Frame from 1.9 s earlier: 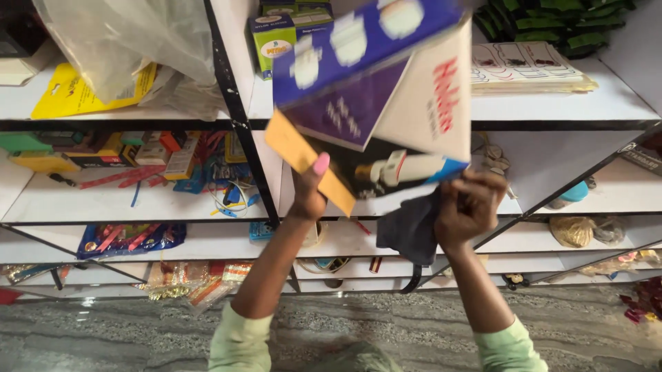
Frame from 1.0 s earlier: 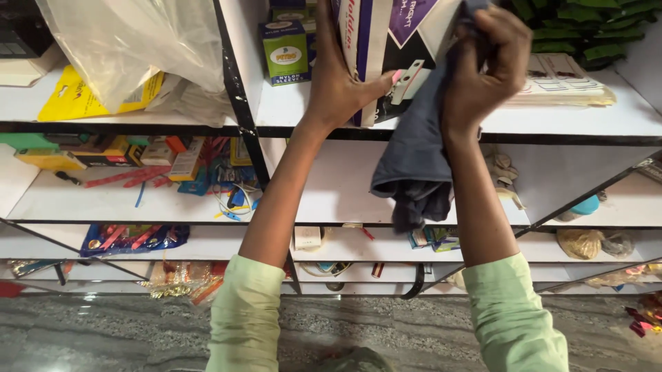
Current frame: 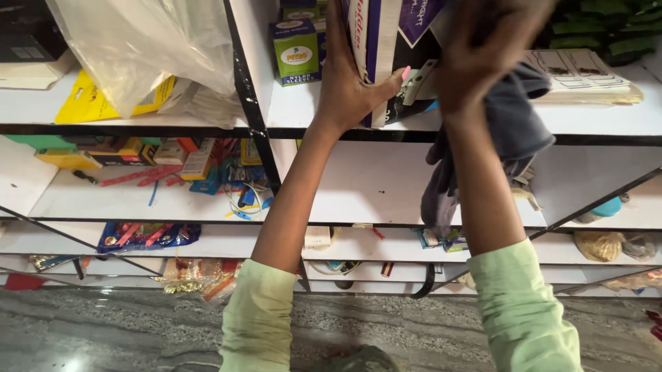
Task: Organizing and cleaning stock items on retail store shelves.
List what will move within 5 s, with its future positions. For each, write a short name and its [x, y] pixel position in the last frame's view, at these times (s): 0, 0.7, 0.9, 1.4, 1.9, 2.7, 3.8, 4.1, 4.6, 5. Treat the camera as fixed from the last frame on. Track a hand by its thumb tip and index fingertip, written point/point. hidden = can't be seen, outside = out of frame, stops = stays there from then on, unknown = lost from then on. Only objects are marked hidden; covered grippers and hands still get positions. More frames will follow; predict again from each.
purple and white Holders box: [398, 52] [400, 50] [404, 51] [415, 35] [417, 54] [420, 44] [425, 53] [430, 45] [421, 33] [402, 47]
dark grey cloth: [502, 129] [497, 136] [451, 169] [389, 163] [443, 172] [465, 171] [498, 158] [453, 168] [417, 171] [416, 163]
left hand: [404, 73]/outside [403, 77]/outside [404, 74]/outside [407, 75]/outside [400, 79]/outside [405, 81]/[333, 1] [388, 99]/[339, 14] [389, 106]/[338, 16] [384, 115]/[349, 21] [383, 115]/[348, 16]
right hand: [484, 3]/outside [439, 35]/[450, 8] [443, 46]/[435, 28] [419, 61]/[418, 53] [535, 31]/[549, 16] [420, 77]/[419, 70] [417, 107]/[417, 101] [395, 91]/[391, 87] [399, 54]/[408, 43] [417, 31]/[420, 19]

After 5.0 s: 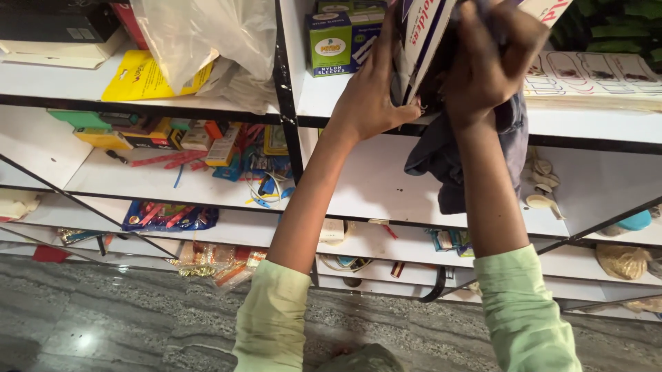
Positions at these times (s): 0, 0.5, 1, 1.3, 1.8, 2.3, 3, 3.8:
purple and white Holders box: [440, 41] [447, 38] [469, 50] [462, 52] [460, 54] [461, 56] [473, 55] [517, 49]
dark grey cloth: [447, 157] [450, 161] [480, 167] [486, 171] [461, 172] [503, 157] [497, 167] [486, 171]
left hand: [413, 110]/[388, 8] [416, 109]/[389, 8] [418, 106]/[387, 12] [419, 98]/[386, 10] [424, 86]/[386, 7] [420, 84]/[384, 6] [416, 96]/[389, 12] [438, 148]/[405, 16]
right hand: [459, 24]/[464, 11] [465, 19]/outside [451, 106]/[435, 100] [485, 92]/[485, 87] [440, 120]/[433, 109] [432, 120]/[426, 110] [548, 34]/[551, 26] [542, 50]/[552, 59]

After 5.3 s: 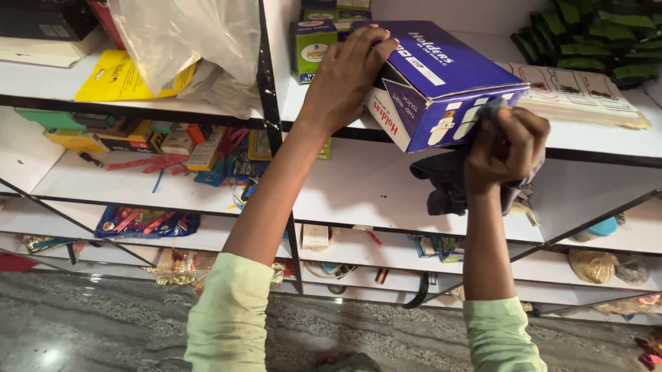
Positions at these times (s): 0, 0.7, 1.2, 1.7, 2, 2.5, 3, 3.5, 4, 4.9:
dark grey cloth: [450, 178] [409, 200] [434, 207] [412, 209] [426, 207] [422, 211] [464, 200] [467, 196] [451, 205] [430, 195]
left hand: [374, 78]/[390, 42] [375, 86]/[396, 45] [384, 86]/[395, 46] [380, 86]/[394, 44] [385, 87]/[397, 49] [387, 88]/[400, 49] [387, 77]/[406, 41] [375, 98]/[351, 35] [420, 84]/[363, 40] [423, 115]/[385, 25]
right hand: [489, 118]/[501, 118] [473, 124]/[484, 112] [467, 136]/[482, 127] [443, 132]/[453, 125] [476, 124]/[489, 117] [454, 143]/[463, 139] [508, 103]/[518, 93] [513, 108]/[526, 100] [505, 135]/[511, 133] [472, 111]/[482, 98]

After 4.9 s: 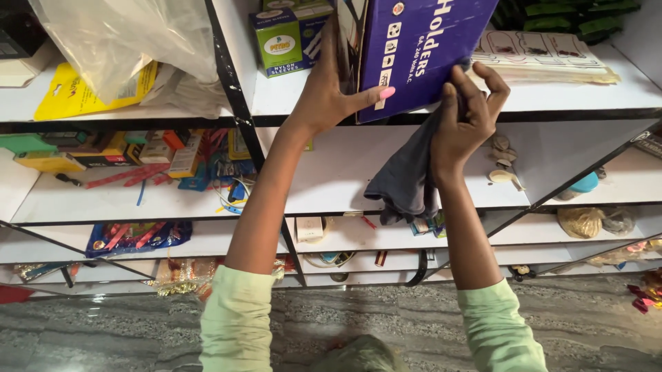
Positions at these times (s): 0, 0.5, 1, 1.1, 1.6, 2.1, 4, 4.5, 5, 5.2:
purple and white Holders box: [414, 54] [412, 50] [403, 48] [395, 46] [392, 42] [395, 49] [410, 58] [402, 57] [394, 53] [401, 52]
dark grey cloth: [408, 178] [387, 174] [396, 141] [403, 134] [386, 134] [374, 150] [400, 156] [420, 133] [405, 149] [409, 144]
left hand: [391, 97]/[340, 6] [375, 77]/[331, 6] [375, 76]/[330, 8] [376, 75]/[330, 5] [380, 74]/[332, 7] [376, 80]/[330, 7] [379, 72]/[331, 8] [375, 74]/[329, 12] stops
right hand: [441, 87]/[448, 72] [409, 79]/[413, 72] [415, 14]/[424, 17] [438, 2]/[444, 9] outside/[471, 7] [399, 35]/[399, 28] [457, 43]/[458, 29] outside/[499, 12] [419, 16]/[409, 8] [455, 9]/[455, 0]

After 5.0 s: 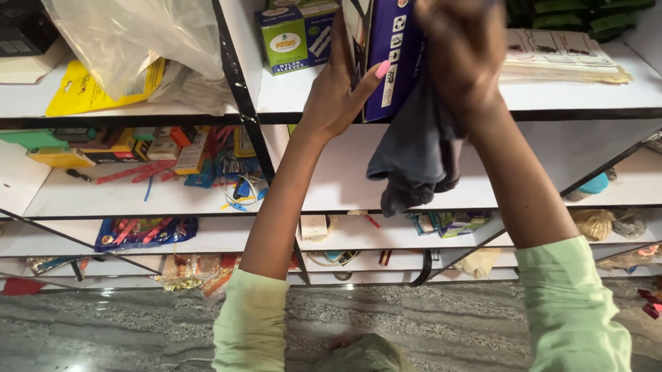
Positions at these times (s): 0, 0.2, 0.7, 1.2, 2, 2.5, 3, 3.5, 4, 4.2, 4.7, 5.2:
purple and white Holders box: [403, 52] [410, 51] [420, 51] [417, 50] [409, 57] [410, 56] [407, 64] [406, 69] [390, 62] [410, 55] [397, 76] [388, 74]
dark grey cloth: [414, 150] [417, 144] [408, 164] [409, 175] [413, 173] [411, 180] [416, 169] [426, 186] [413, 209] [422, 233] [434, 236] [444, 217]
left hand: [383, 69]/[336, 8] [382, 71]/[336, 11] [385, 69]/[336, 7] [381, 62]/[336, 5] [337, 10]/[357, 26] [343, 28]/[357, 41] [343, 32]/[357, 39] [338, 36]/[350, 41] [331, 30]/[349, 33] [342, 54]/outside [386, 140]/[392, 97] [336, 75]/[299, 42]
right hand: [430, 14]/[421, 6] [467, 7]/outside [446, 64]/[445, 51] [447, 88]/[444, 76] [446, 81]/[448, 84] [462, 75]/[462, 69] [479, 51]/[477, 47] [497, 48]/[499, 48] [437, 149]/[434, 145] [450, 181]/[450, 175] [473, 181]/[476, 176] [461, 129]/[480, 77]

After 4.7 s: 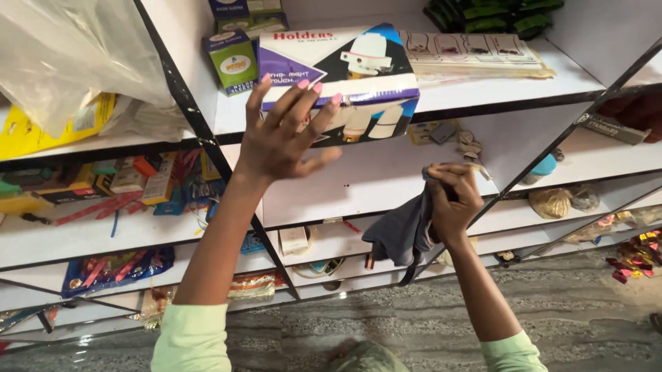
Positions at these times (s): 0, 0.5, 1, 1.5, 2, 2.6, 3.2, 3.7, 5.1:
purple and white Holders box: [339, 85] [333, 84] [347, 86] [338, 81] [340, 84] [339, 82] [336, 83] [332, 81] [362, 279]
dark grey cloth: [401, 232] [405, 212] [369, 187] [349, 209] [350, 193] [352, 194] [369, 198] [358, 192] [419, 308]
left hand: [340, 146]/[336, 104] [283, 90]/[247, 63] [333, 172]/[304, 73] [317, 133]/[301, 78] [316, 129]/[300, 78] [322, 126]/[302, 75] [322, 128]/[298, 76] [321, 128]/[297, 74] [343, 311]/[327, 277]
right hand: [430, 176]/[431, 170] [409, 128]/[417, 78] [374, 127]/[375, 126] [346, 133]/[346, 126] [349, 132]/[347, 126] [377, 117]/[377, 108] [382, 117]/[383, 111] [363, 126]/[361, 122] [417, 249]/[403, 251]

